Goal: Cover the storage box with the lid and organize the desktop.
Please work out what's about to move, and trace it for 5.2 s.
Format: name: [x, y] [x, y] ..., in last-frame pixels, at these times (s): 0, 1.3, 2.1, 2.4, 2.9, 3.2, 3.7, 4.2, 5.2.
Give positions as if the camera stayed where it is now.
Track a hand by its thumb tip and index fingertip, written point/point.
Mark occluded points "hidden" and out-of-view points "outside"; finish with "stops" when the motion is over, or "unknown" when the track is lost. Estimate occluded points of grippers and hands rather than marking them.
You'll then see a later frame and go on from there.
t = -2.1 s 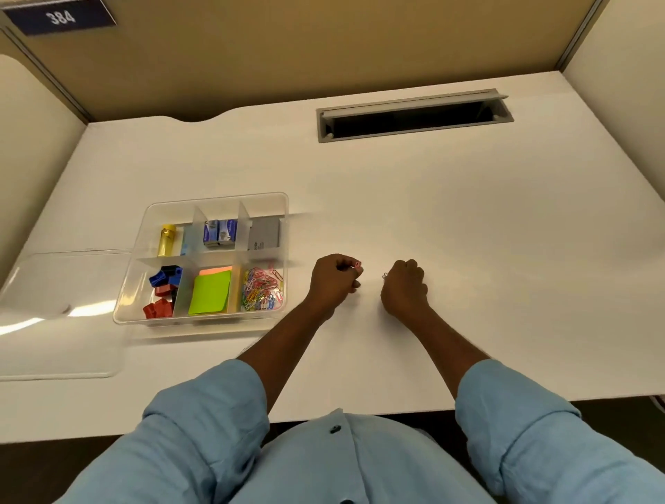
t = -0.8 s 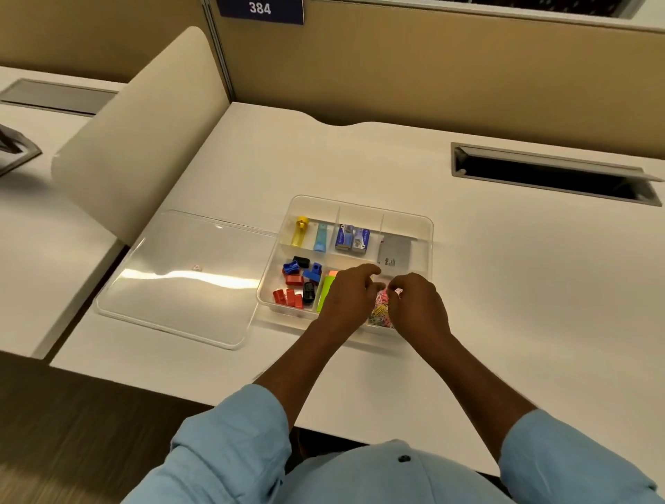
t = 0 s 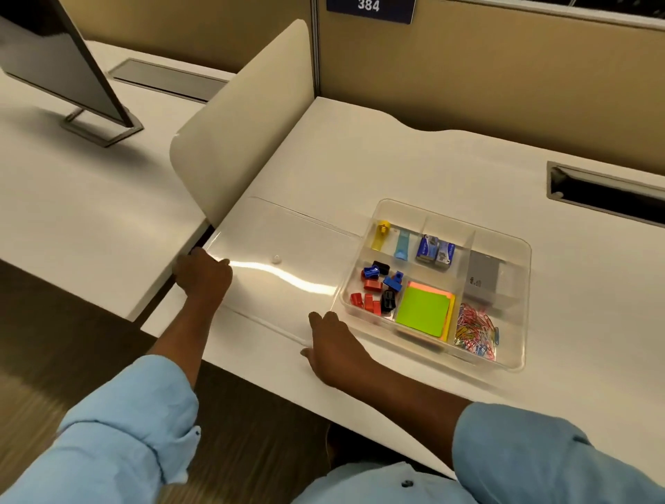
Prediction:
clear plastic lid: [276, 265] [247, 236] [351, 184] [407, 168] [518, 142] [498, 188] [448, 245] [438, 279] [433, 274]
left hand: [225, 262]/[201, 261] [137, 251]/[158, 243] [257, 202]/[273, 199] [321, 136]/[339, 137] [425, 237]/[436, 249] [393, 236]/[401, 225] [369, 235]/[366, 225] [359, 267]/[357, 251] [355, 261]/[353, 258]
right hand: [302, 349]/[309, 317] [311, 319]/[306, 295] [395, 265]/[409, 220] [432, 261]/[437, 196] [481, 221]/[511, 187] [571, 233]/[560, 224] [544, 317]/[529, 318] [531, 356]/[525, 355] [513, 344]/[531, 320]

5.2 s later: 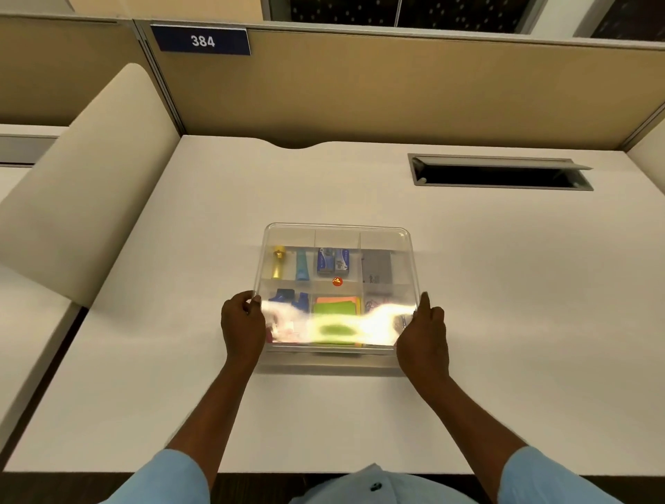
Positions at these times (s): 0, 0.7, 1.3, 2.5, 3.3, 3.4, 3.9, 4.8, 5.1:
left hand: [254, 298]/[253, 294] [249, 296]/[254, 307] [254, 230]/[260, 245] [274, 221]/[275, 226] [272, 220]/[261, 222] [271, 225]/[258, 224] [336, 359]/[345, 314] [340, 356]/[342, 330] [277, 285]/[265, 279]
right hand: [416, 326]/[424, 299] [419, 314]/[422, 299] [418, 241]/[420, 241] [408, 228]/[399, 233] [407, 226]/[406, 240] [411, 227]/[414, 246] [360, 361]/[362, 298] [358, 358]/[356, 314] [416, 295]/[418, 289]

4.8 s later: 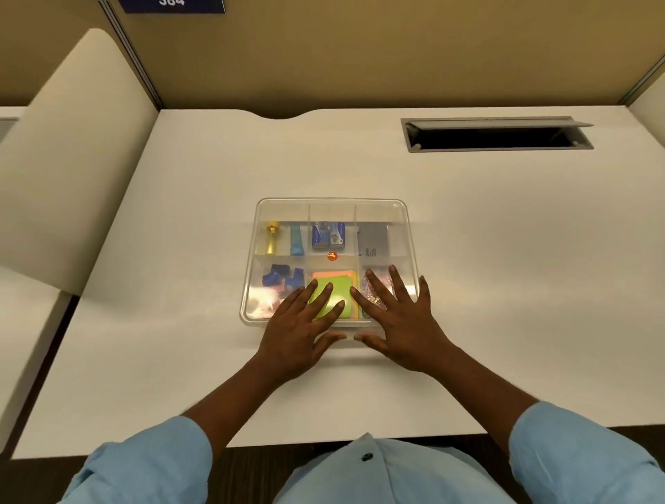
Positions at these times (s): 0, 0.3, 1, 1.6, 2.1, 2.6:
left hand: [339, 329]/[340, 303] [271, 262]/[258, 257] [249, 246]/[251, 253] [327, 205]/[332, 190] [335, 201]/[336, 202] [331, 206]/[332, 185]
right hand: [357, 330]/[354, 287] [413, 264]/[415, 258] [406, 258]/[405, 261] [410, 259]/[418, 239] [410, 276]/[417, 239] [410, 272]/[418, 236]

